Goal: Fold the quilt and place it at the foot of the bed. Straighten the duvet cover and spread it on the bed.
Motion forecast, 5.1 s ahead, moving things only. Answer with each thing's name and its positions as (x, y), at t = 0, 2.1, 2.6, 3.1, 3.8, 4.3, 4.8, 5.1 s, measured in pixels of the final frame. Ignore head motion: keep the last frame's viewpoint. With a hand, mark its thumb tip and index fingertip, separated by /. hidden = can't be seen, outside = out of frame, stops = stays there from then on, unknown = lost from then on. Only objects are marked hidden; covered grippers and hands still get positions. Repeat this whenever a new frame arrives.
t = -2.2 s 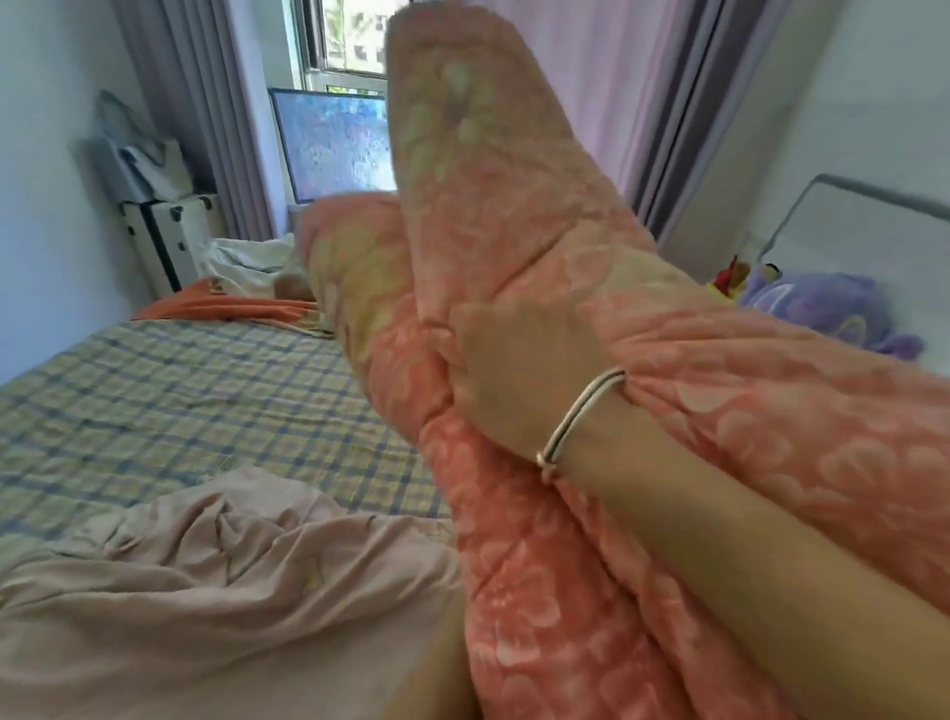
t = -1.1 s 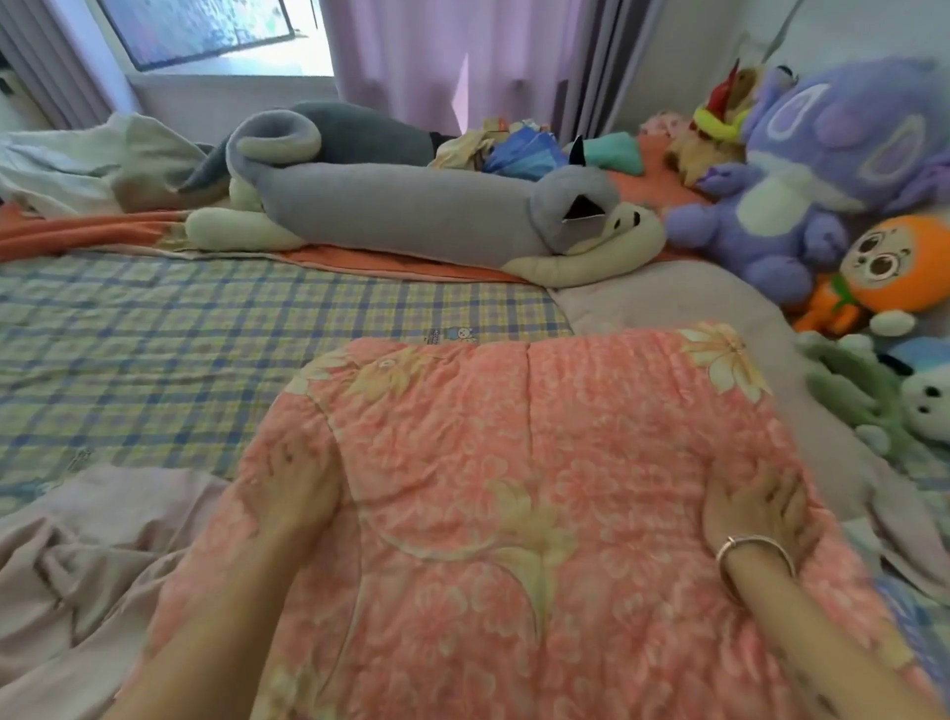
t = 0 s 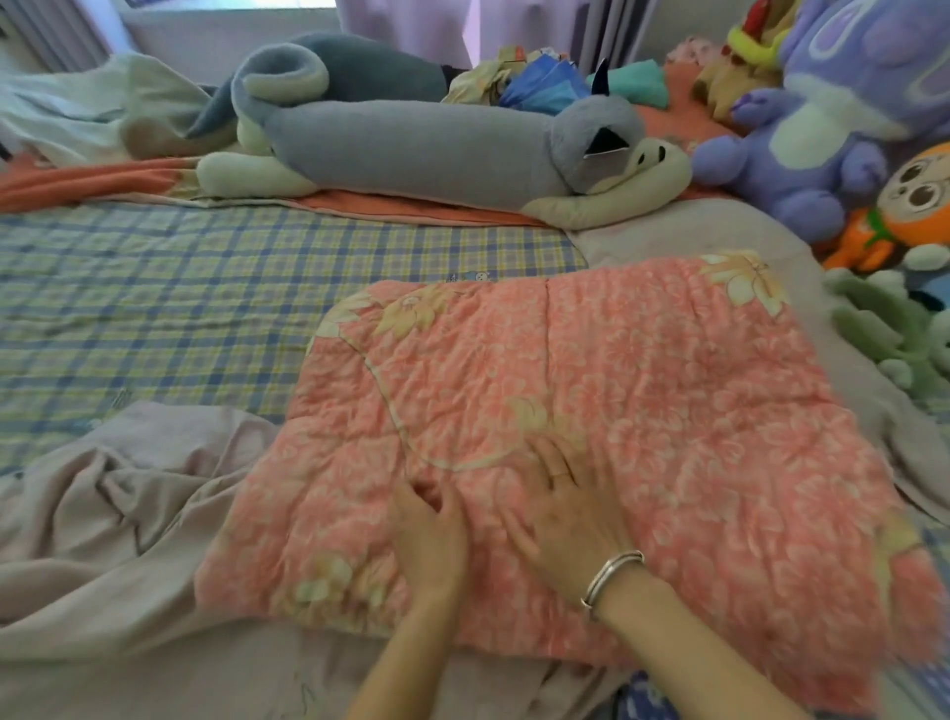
coral floral quilt: (564, 453) hidden hidden (746, 386) stops
pale pink crown-print duvet cover: (126, 564) (126, 564) (126, 564) (126, 564) (126, 564) (181, 698) outside outside

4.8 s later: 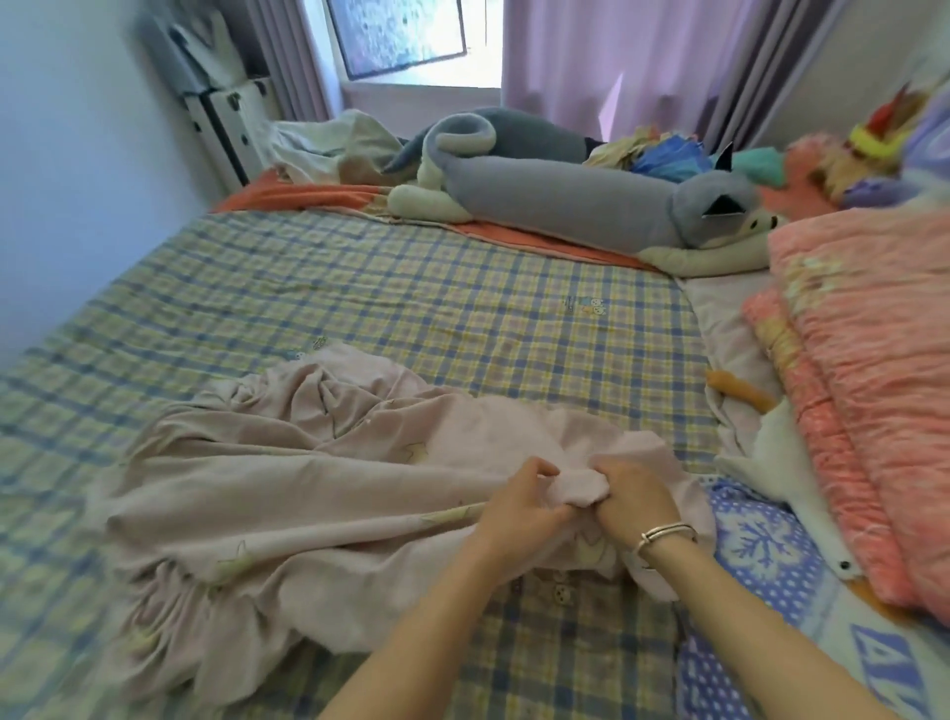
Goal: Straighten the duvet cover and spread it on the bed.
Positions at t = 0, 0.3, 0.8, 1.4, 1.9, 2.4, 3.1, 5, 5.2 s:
pale pink crown-print duvet cover: (371, 505) (400, 526) (283, 549) (208, 518) (213, 535) (274, 567) (281, 590) (311, 622) (356, 613)
left hand: (577, 501)/(565, 477) (426, 572)/(419, 556) (186, 637)/(176, 626) (138, 598)/(135, 594) (110, 481)/(73, 507) (134, 527)/(133, 514) (138, 560)/(118, 566) (217, 556)/(256, 577) (261, 520)/(302, 523)
right hand: (590, 487)/(587, 497) (571, 572)/(569, 543) (254, 627)/(271, 572) (187, 598)/(179, 612) (119, 510)/(148, 482) (208, 416)/(168, 435) (223, 560)/(217, 550) unknown

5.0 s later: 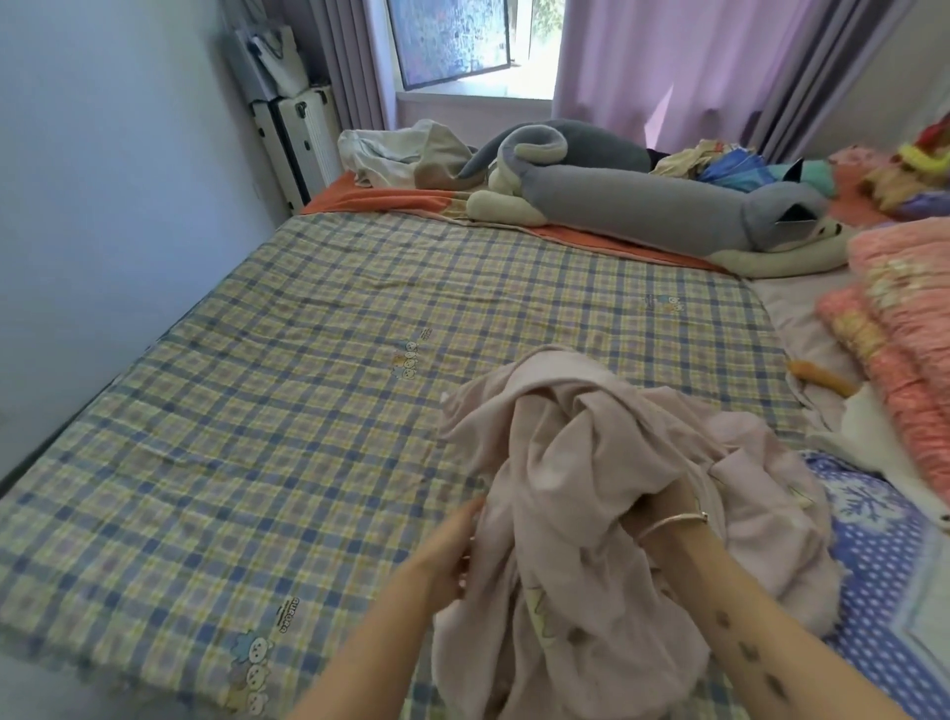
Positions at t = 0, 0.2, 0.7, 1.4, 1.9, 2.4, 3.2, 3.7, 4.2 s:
pale pink crown-print duvet cover: (609, 527) (627, 526) (634, 546) (636, 528) (660, 531) (651, 540) (654, 550) (566, 501) (568, 520)
left hand: (492, 488)/(509, 509) (548, 455)/(567, 460) (594, 454)/(614, 462) (525, 349)/(545, 346) (600, 364)/(602, 367) (568, 444)/(572, 465) (528, 401)/(559, 401) (335, 351)/(307, 352) (477, 394)/(504, 407)

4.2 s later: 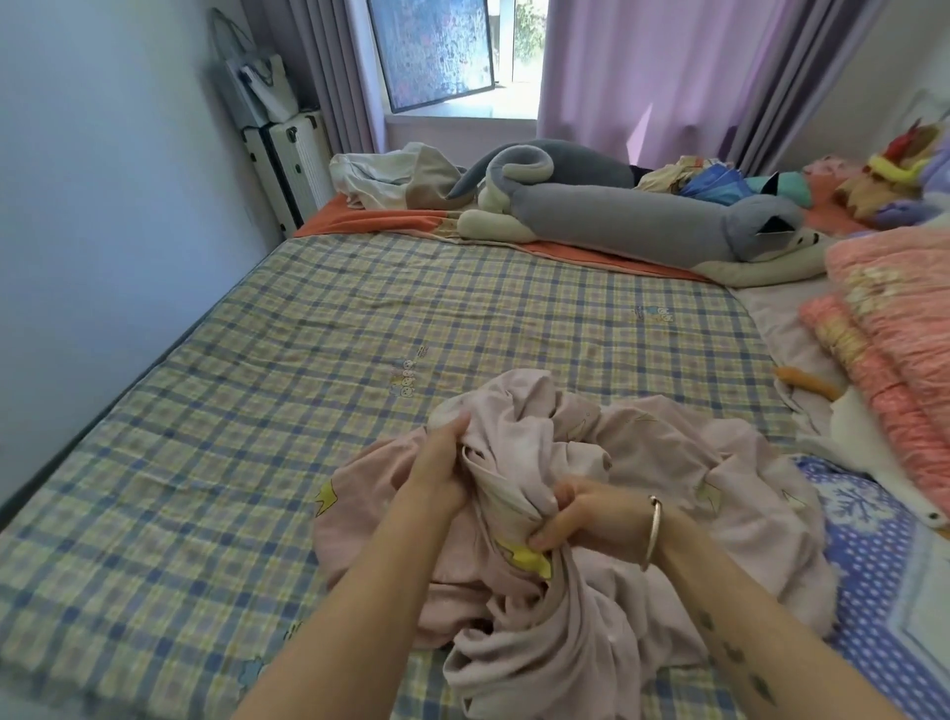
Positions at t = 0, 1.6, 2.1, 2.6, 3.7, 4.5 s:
pale pink crown-print duvet cover: (572, 534) (575, 561) (598, 557) (619, 553) (718, 564) (738, 561)
left hand: (479, 414)/(505, 425) (615, 458)/(581, 375) unknown
right hand: (530, 558)/(515, 551) (568, 385)/(568, 408) unknown

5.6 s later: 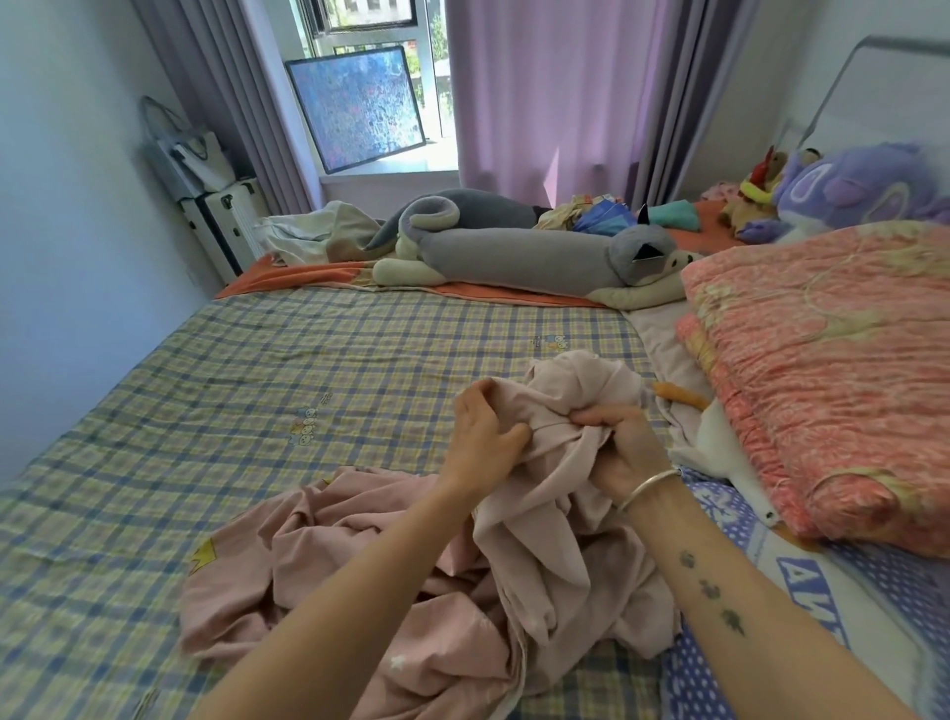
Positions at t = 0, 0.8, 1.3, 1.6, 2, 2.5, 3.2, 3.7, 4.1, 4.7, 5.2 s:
pale pink crown-print duvet cover: (475, 564) (477, 572) (470, 560) (480, 561) (472, 563) (477, 560) (483, 549) (498, 546) (497, 542) (491, 530) (505, 521)
left hand: (523, 422)/(496, 378) (576, 361)/(588, 334) (572, 505)/(559, 519) (602, 474)/(591, 448) (538, 414)/(539, 424) (510, 354)/(520, 371) (565, 351)/(562, 364) (612, 410)/(610, 405) (513, 385)/(525, 381) (602, 334)/(597, 319) (579, 355)/(579, 350)
right hand: (571, 422)/(539, 397) (556, 404)/(570, 446) (635, 375)/(582, 367) (724, 398)/(702, 383) (607, 394)/(623, 401) (579, 426)/(565, 436) (597, 418)/(581, 429) (591, 366)/(599, 332) (596, 406)/(593, 415) (556, 425)/(536, 423) (644, 354)/(632, 343)

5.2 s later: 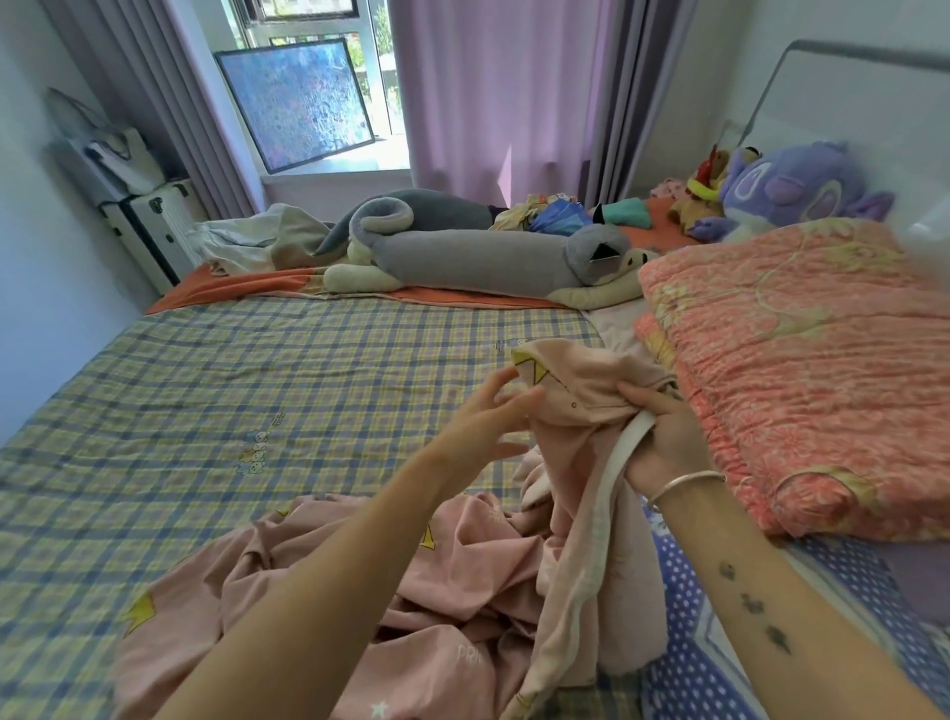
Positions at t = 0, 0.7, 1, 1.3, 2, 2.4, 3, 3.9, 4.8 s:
pale pink crown-print duvet cover: (475, 579) (482, 572) (482, 575) (475, 573) (459, 548) (436, 593) (568, 547) (542, 403) (504, 515)
left hand: (545, 381)/(545, 371) (492, 335)/(502, 341) (549, 347)/(562, 347) (540, 357)/(542, 358) (459, 232)/(435, 245) (431, 416)/(428, 426) (579, 364)/(591, 373) (548, 349)/(536, 310) (538, 470)/(525, 474)
right hand: (616, 382)/(602, 369) (597, 405)/(582, 420) (543, 350)/(555, 329) (533, 347)/(530, 343) (644, 326)/(628, 333) (603, 375)/(607, 376) (803, 332)/(785, 321) (599, 340)/(617, 320) (558, 525)/(573, 530)

